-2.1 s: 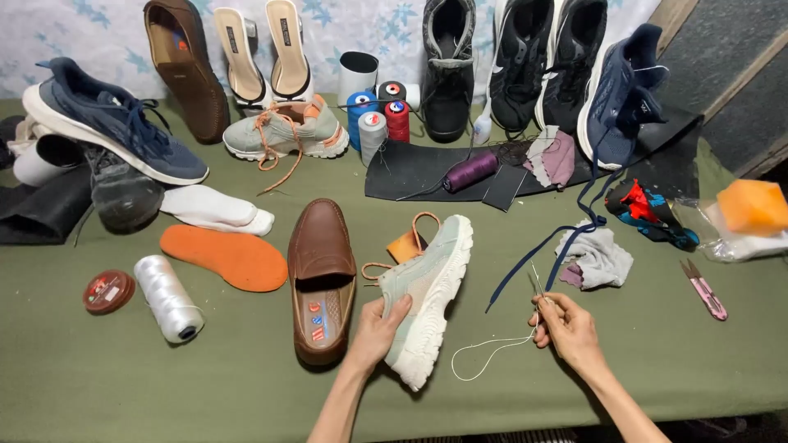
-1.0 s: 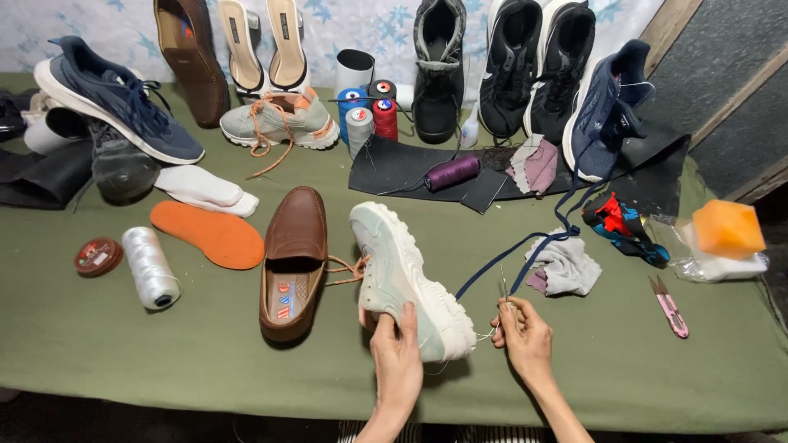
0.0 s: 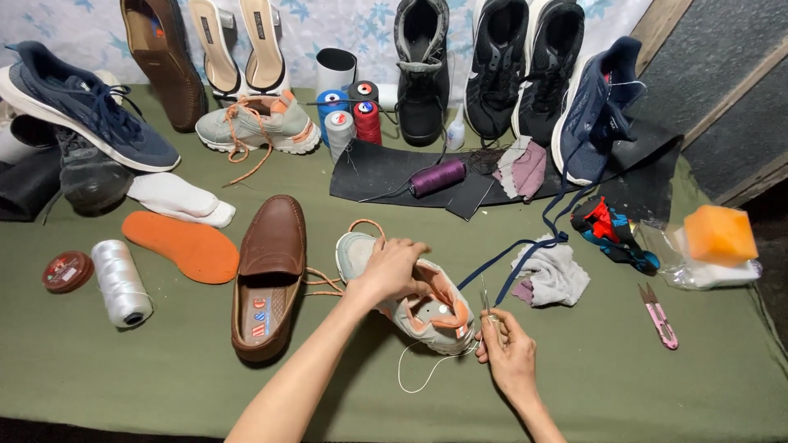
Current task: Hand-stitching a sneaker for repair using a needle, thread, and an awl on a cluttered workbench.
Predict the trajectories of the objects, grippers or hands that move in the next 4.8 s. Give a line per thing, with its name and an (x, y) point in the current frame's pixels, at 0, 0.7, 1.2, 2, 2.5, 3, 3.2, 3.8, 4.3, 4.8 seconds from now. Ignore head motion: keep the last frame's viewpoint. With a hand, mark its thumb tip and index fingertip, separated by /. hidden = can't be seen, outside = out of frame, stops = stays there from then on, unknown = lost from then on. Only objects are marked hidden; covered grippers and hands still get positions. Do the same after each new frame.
grey-green sneaker with orange lining: (410, 293) (374, 305) (368, 304) (382, 304) (368, 304) (375, 305) (378, 306) (379, 311) (378, 326) (375, 331)
wooden-handled awl: (491, 320) (480, 311) (460, 313) (461, 316) (460, 313) (451, 293) (430, 285) (428, 299) (430, 339) (423, 348)
length of white thread: (425, 369) (429, 361) (423, 360) (423, 361) (423, 361) (413, 360) (404, 361) (400, 365) (396, 376) (407, 377)
left hand: (430, 292)/(427, 249) (361, 279)/(362, 283) (394, 311)/(385, 274) (388, 296)/(414, 276) (390, 358)/(378, 339) (365, 302)/(342, 290) (363, 305)/(357, 281) (346, 299)/(357, 301) (354, 303)/(365, 306) (348, 296)/(341, 324)
right hand: (486, 323)/(482, 316) (474, 315)/(472, 317) (455, 317)/(454, 318) (458, 318)/(455, 318) (454, 315)/(454, 317) (446, 300)/(438, 300) (419, 289)/(419, 299) (421, 308)/(420, 313) (419, 350)/(406, 333) (421, 360)/(420, 339)

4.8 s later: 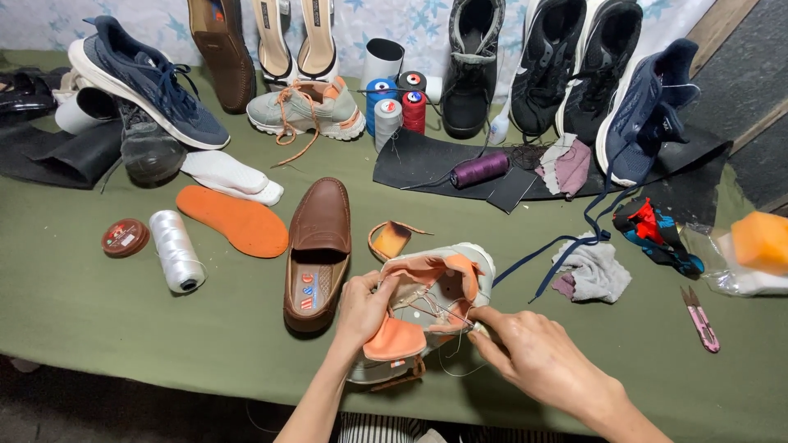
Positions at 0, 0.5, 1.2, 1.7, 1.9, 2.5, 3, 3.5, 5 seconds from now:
grey-green sneaker with orange lining: (421, 310) (412, 299) (405, 282) stops
wooden-handled awl: (475, 326) (479, 327) (484, 317) (485, 323) (483, 329) (485, 337) (483, 340) (483, 349) (484, 352)
length of white thread: (458, 353) (458, 352) (457, 345) (457, 344) (455, 342) (455, 343) (452, 345) stops
left hand: (397, 274)/(388, 301) (402, 276)/(397, 276) (431, 299)/(432, 284) (436, 316)/(435, 313) (427, 303)/(429, 304) (432, 312)/(424, 317) (434, 314)/(417, 321) (434, 322)/(419, 327) (408, 333)/(406, 283)
right hand: (474, 337)/(471, 318) (474, 335)/(459, 312) (479, 319)/(454, 278) (482, 327)/(460, 297) (481, 333)/(457, 307) (477, 337)/(454, 311) (477, 346)/(452, 318) (478, 353)/(455, 327) (487, 354)/(456, 322)

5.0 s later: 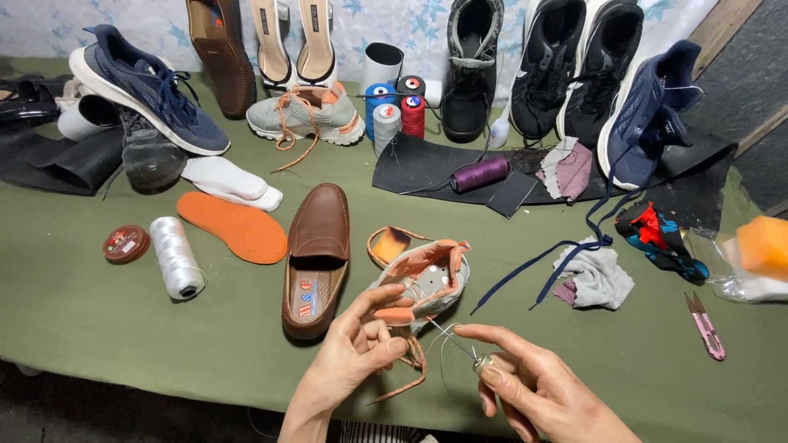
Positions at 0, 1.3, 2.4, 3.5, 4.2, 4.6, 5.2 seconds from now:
wooden-handled awl: (481, 363) (470, 373) (478, 385) (468, 368) (468, 381) (469, 381) (474, 387)
length of white thread: (446, 349) (454, 357) (466, 346) (457, 359) (444, 368) (446, 368) (452, 366)
left hand: (405, 343)/(404, 292) (442, 355)/(442, 354) (436, 348)/(451, 343) (431, 330)/(430, 328) (434, 333)/(435, 323) (436, 340)/(437, 331) (424, 328)/(425, 326)
right hand: (485, 365)/(454, 332) (471, 366)/(438, 338) (488, 374)/(446, 352) (470, 366)/(443, 356) (467, 365)/(437, 354) (465, 366)/(436, 363) (473, 373)/(444, 358)

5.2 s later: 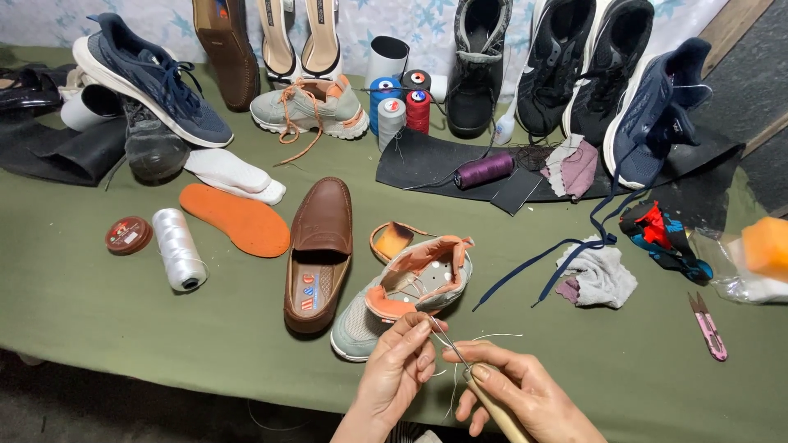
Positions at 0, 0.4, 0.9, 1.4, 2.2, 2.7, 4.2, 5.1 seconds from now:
grey-green sneaker with orange lining: (400, 297) (400, 297) (400, 297) (400, 297) (400, 297) (400, 297) (397, 301) (428, 325)
length of white thread: (454, 363) (450, 366) (444, 368) (443, 369) (480, 336) (478, 337) (477, 354) (483, 364)
left hand: (427, 324)/(427, 322) (431, 330)/(430, 325) (434, 339)/(435, 334) (436, 342)/(439, 339) (454, 366)/(452, 362) (455, 375)/(454, 363) (402, 282)/(404, 269) (422, 289)/(425, 291)
right hand: (476, 370)/(447, 354) (474, 363)/(456, 359) (476, 374)/(447, 355) (473, 374)/(438, 360) (463, 364)/(443, 360) (458, 380)/(440, 365) (446, 277)/(453, 286) (465, 324)/(468, 315)

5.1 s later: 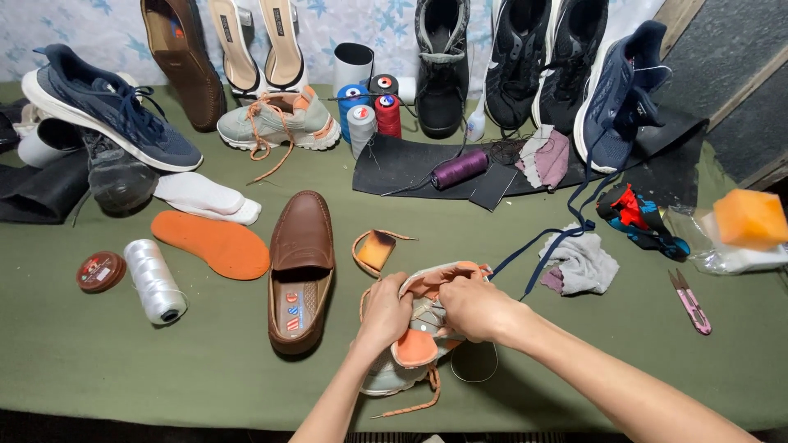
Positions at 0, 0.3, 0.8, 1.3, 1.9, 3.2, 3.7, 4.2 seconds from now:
left hand: (407, 295)/(410, 296) (407, 295)/(407, 294) (408, 295)/(408, 296) (408, 296)/(415, 288) (407, 295)/(413, 287) (401, 304)/(408, 286) (402, 312)/(407, 286) (403, 316)/(408, 285)
right hand: (453, 326)/(455, 317) (441, 327)/(442, 310) (445, 333)/(447, 320) (447, 320)/(452, 316) (458, 328)/(453, 330) (450, 309)/(450, 317) (437, 302)/(446, 312) (431, 296)/(434, 310)

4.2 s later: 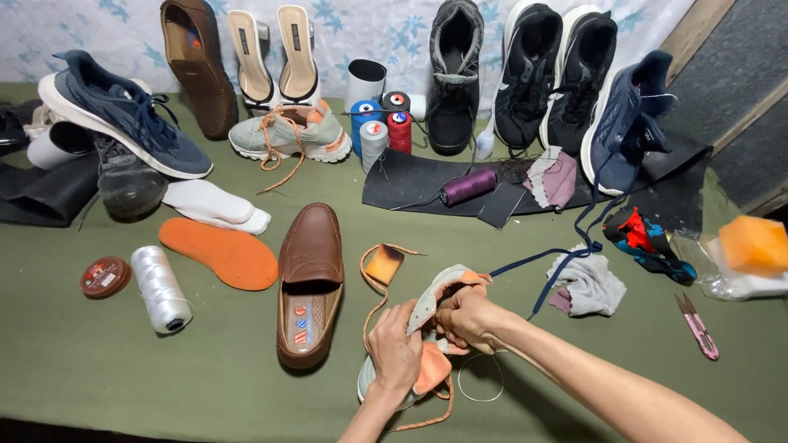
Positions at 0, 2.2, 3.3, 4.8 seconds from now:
grey-green sneaker with orange lining: (422, 335) (458, 360) (427, 330) (426, 323)
left hand: (409, 334)/(415, 303) (438, 374)/(455, 344) (418, 311)/(417, 303) (408, 316)/(407, 313)
right hand: (438, 314)/(441, 329) outside/(474, 432) (448, 315)/(455, 319) (447, 318)/(439, 309)

